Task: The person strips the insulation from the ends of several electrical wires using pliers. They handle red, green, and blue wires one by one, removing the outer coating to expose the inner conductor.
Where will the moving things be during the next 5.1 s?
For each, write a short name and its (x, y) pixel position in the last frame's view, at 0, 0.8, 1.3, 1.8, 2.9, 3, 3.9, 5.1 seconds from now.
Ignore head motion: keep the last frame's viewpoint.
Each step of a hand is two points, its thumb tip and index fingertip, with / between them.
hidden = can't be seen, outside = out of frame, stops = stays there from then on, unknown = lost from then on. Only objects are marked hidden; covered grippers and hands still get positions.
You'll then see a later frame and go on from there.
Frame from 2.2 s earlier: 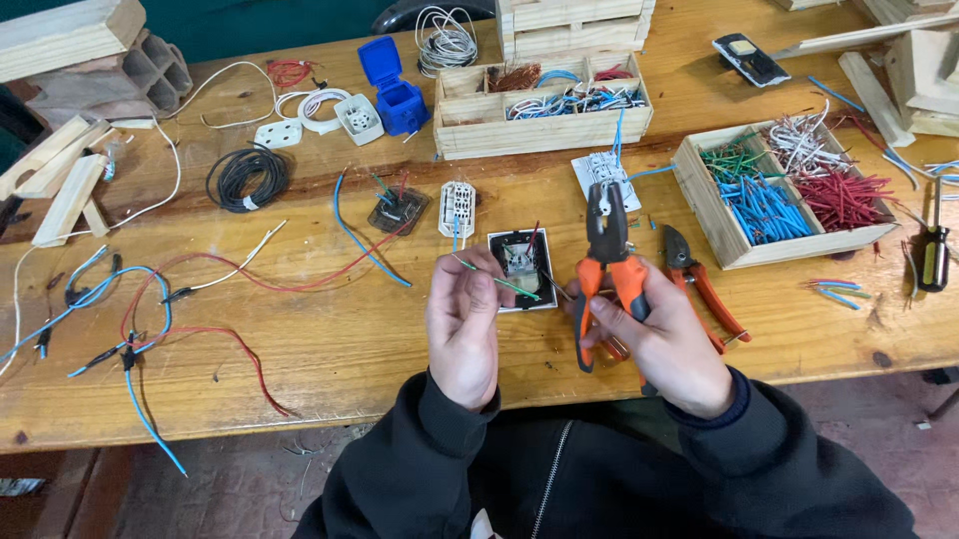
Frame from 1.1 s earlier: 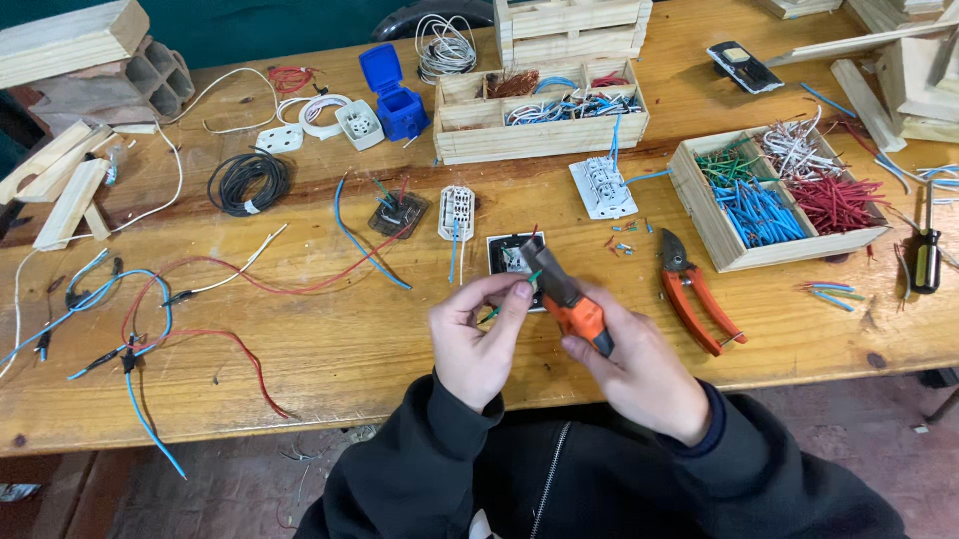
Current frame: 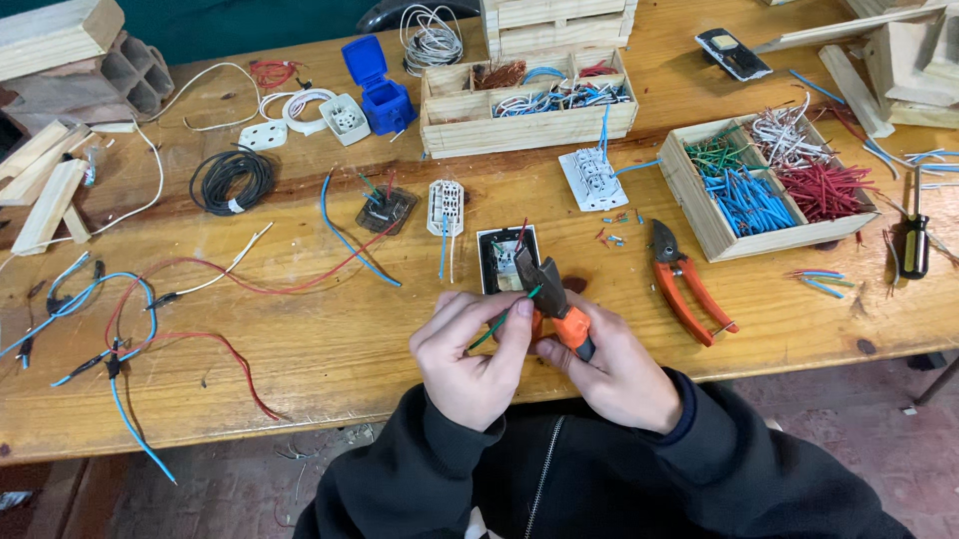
orange and grey combination pliers: (560, 311) (565, 310) (592, 277) (634, 283) (609, 253) (612, 242) (616, 241) (597, 250)
short green wire: (499, 322) (498, 315) (524, 290) (568, 289) (531, 286) (528, 284) stops
left hand: (530, 299)/(530, 296) (522, 295)/(527, 299) (555, 267)/(551, 268) (591, 279)/(594, 290) (533, 288)/(550, 295) (532, 286)/(549, 293) (523, 282)/(540, 288) (525, 284)/(541, 278)
right hand: (536, 344)/(523, 309) (568, 315)/(561, 264) (596, 310)/(594, 284) (634, 310)/(649, 303) (593, 272)/(601, 274) (599, 263)/(607, 261) (604, 258)/(613, 256) (593, 266)/(609, 240)

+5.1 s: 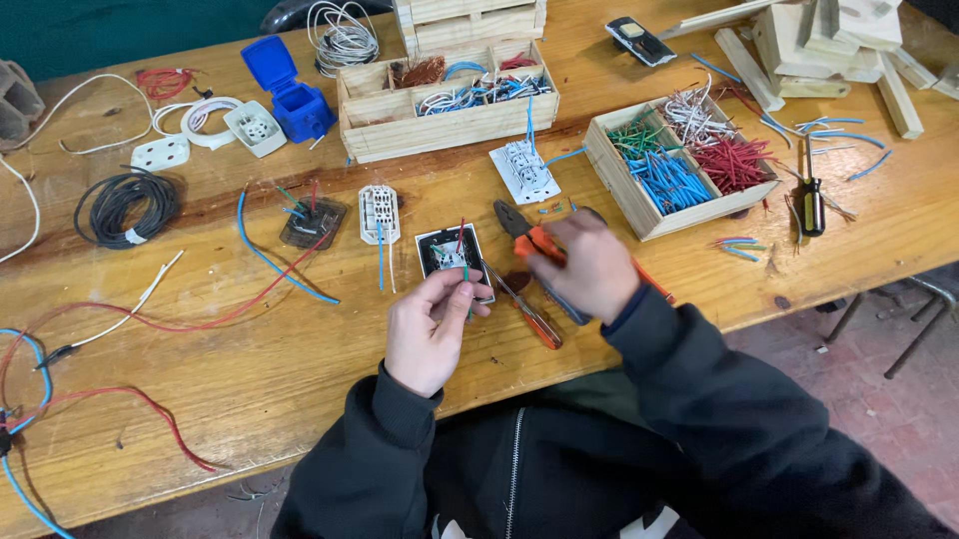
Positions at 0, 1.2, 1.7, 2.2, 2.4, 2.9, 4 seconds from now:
short green wire: (463, 280) (471, 285) (479, 286) (480, 295) (481, 301) (477, 317) (490, 308)
orange-handled pruning shears: (601, 232) (559, 240) (562, 239) (563, 287) (556, 297) (549, 328) (556, 333)
left hand: (464, 284)/(480, 277) (469, 289)/(491, 275) (477, 290)/(500, 280) (487, 298)/(492, 287) (492, 303)/(489, 292) (492, 304)/(501, 299) (489, 303)/(506, 300)
right hand: (531, 257)/(543, 230) (588, 243)/(549, 230) (587, 257)/(540, 228) (557, 328)/(520, 266) (537, 324)/(518, 279) (537, 336)/(519, 301) (541, 339)/(522, 310)

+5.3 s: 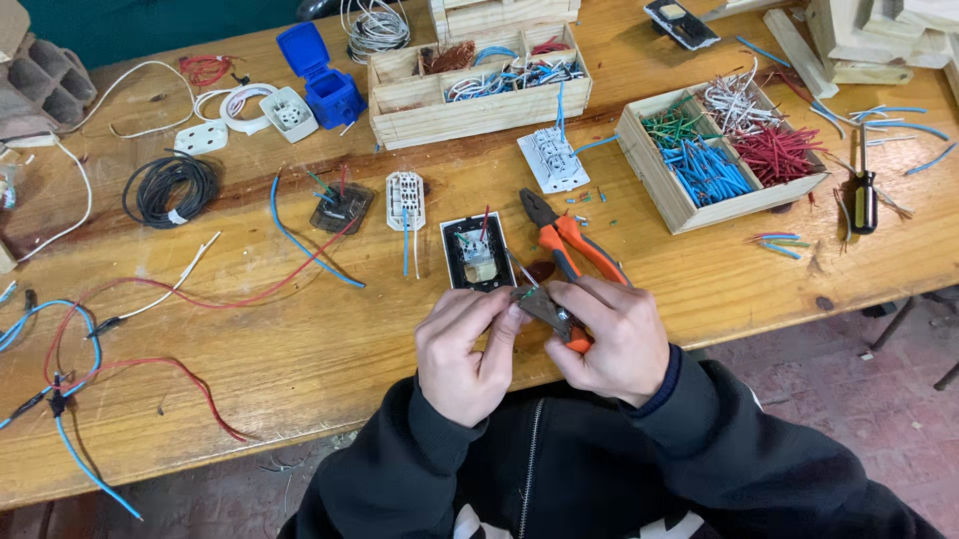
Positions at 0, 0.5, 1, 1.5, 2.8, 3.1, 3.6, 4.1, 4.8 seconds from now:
orange-handled pruning shears: (572, 331) (578, 329) (575, 329) (578, 330) (582, 326) (586, 329) (587, 328) (607, 277) (586, 314)
left hand: (512, 302)/(527, 295) (519, 304)/(526, 298) (511, 304)/(520, 298) (512, 304)/(526, 296) (518, 304)/(528, 302) (521, 312)/(536, 328) (518, 310)/(533, 331) (510, 296)/(530, 267) (519, 298)/(541, 291)
right hand: (560, 328)/(546, 304) (560, 324)/(548, 300) (554, 323)/(549, 300) (556, 324)/(548, 300) (559, 322)/(553, 298) (564, 323)/(554, 301) (572, 332)/(563, 319) (586, 295)/(573, 302) (570, 332)/(588, 331)

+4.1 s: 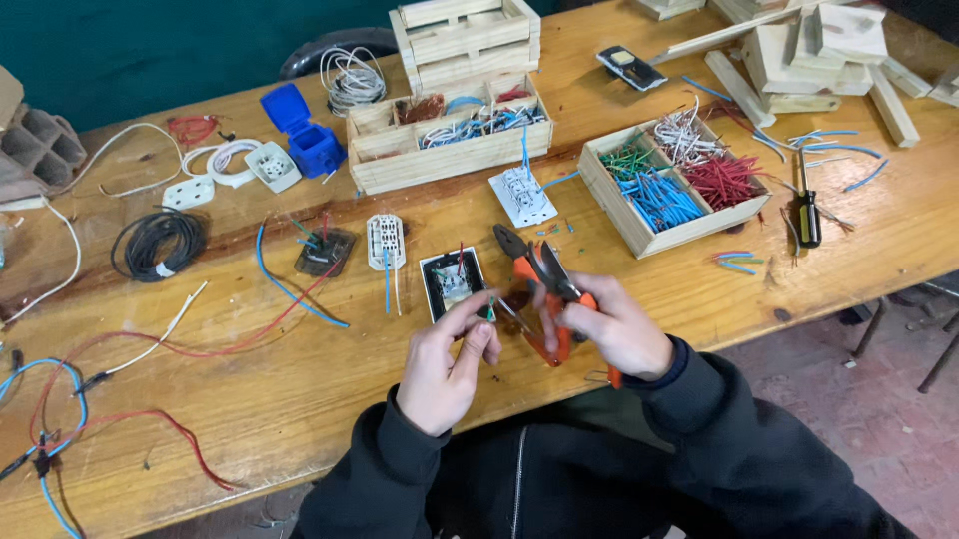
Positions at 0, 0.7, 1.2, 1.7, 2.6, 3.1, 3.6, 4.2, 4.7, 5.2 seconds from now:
short green wire: (490, 316) (490, 324) (486, 323) (500, 331) (492, 326) (533, 353) (538, 355) (489, 324) (470, 331) (468, 331)
orange-handled pruning shears: (569, 301) (555, 337) (600, 275) (591, 276) (578, 287) (622, 284) (598, 287) (606, 263) stops
left hand: (481, 324)/(498, 296) (490, 326)/(510, 318) (487, 329)/(502, 302) (493, 338)/(516, 319) (487, 328)/(507, 327) (534, 351)/(552, 358) (536, 354)/(551, 363) (496, 331)/(498, 318) (492, 326)/(495, 322) (488, 323)/(496, 319)
right hand: (552, 319)/(540, 327) (541, 355)/(558, 353) (575, 266)/(568, 263) (582, 256)/(556, 261) (571, 273)/(545, 276) (622, 270)/(607, 263) (588, 275)/(571, 273) (588, 266)/(608, 239) (573, 262)/(591, 254) (536, 301)/(552, 268)

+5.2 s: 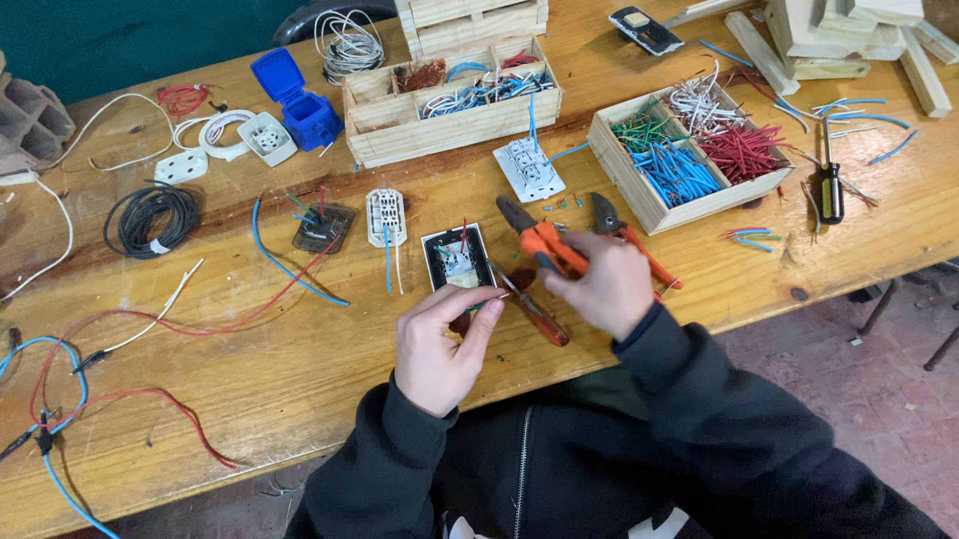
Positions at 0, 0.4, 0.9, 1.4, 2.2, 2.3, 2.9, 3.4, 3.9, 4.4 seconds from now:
orange and grey combination pliers: (536, 238) (571, 216) (589, 276) (567, 287) (566, 302) stops
short green wire: (475, 307) (456, 313) (442, 319) (459, 336) (473, 329) (474, 329) (449, 329) (453, 330) (459, 326) (460, 327)
left hand: (496, 298)/(504, 295) (490, 300)/(489, 293) (463, 311)/(474, 307) (476, 323)/(481, 321) stops
right hand: (544, 276)/(561, 242) (554, 272)/(555, 254) (572, 320)/(552, 261) (607, 254)/(577, 228) (606, 272)/(580, 255) (603, 280)/(580, 257) (600, 271)/(578, 260) (602, 276)/(577, 260) (607, 288)/(578, 264) (610, 297)/(579, 260)

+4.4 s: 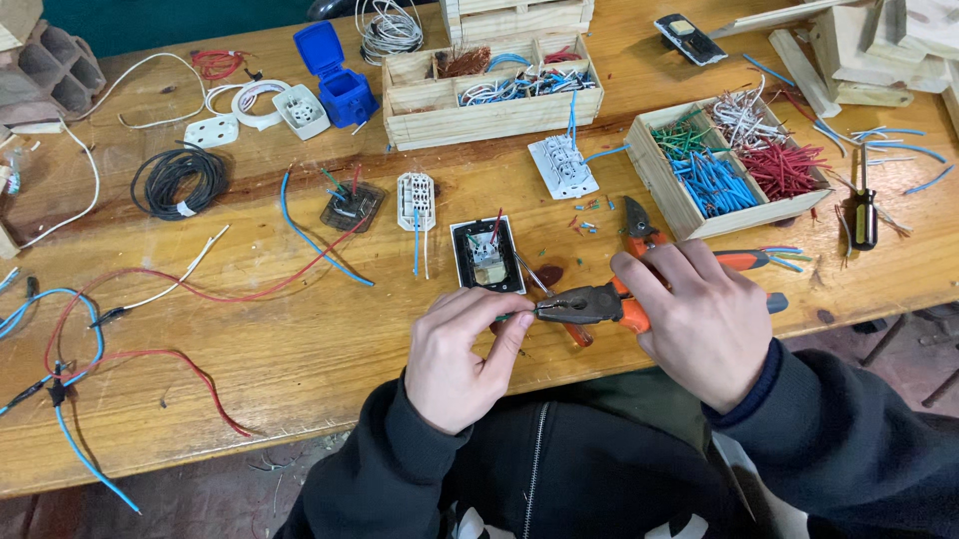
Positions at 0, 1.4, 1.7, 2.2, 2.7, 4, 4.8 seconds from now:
right hand: (649, 302)/(623, 263) (645, 295)/(621, 269) (652, 302)/(624, 270) (640, 285)/(622, 268) (645, 296)/(624, 273) stops

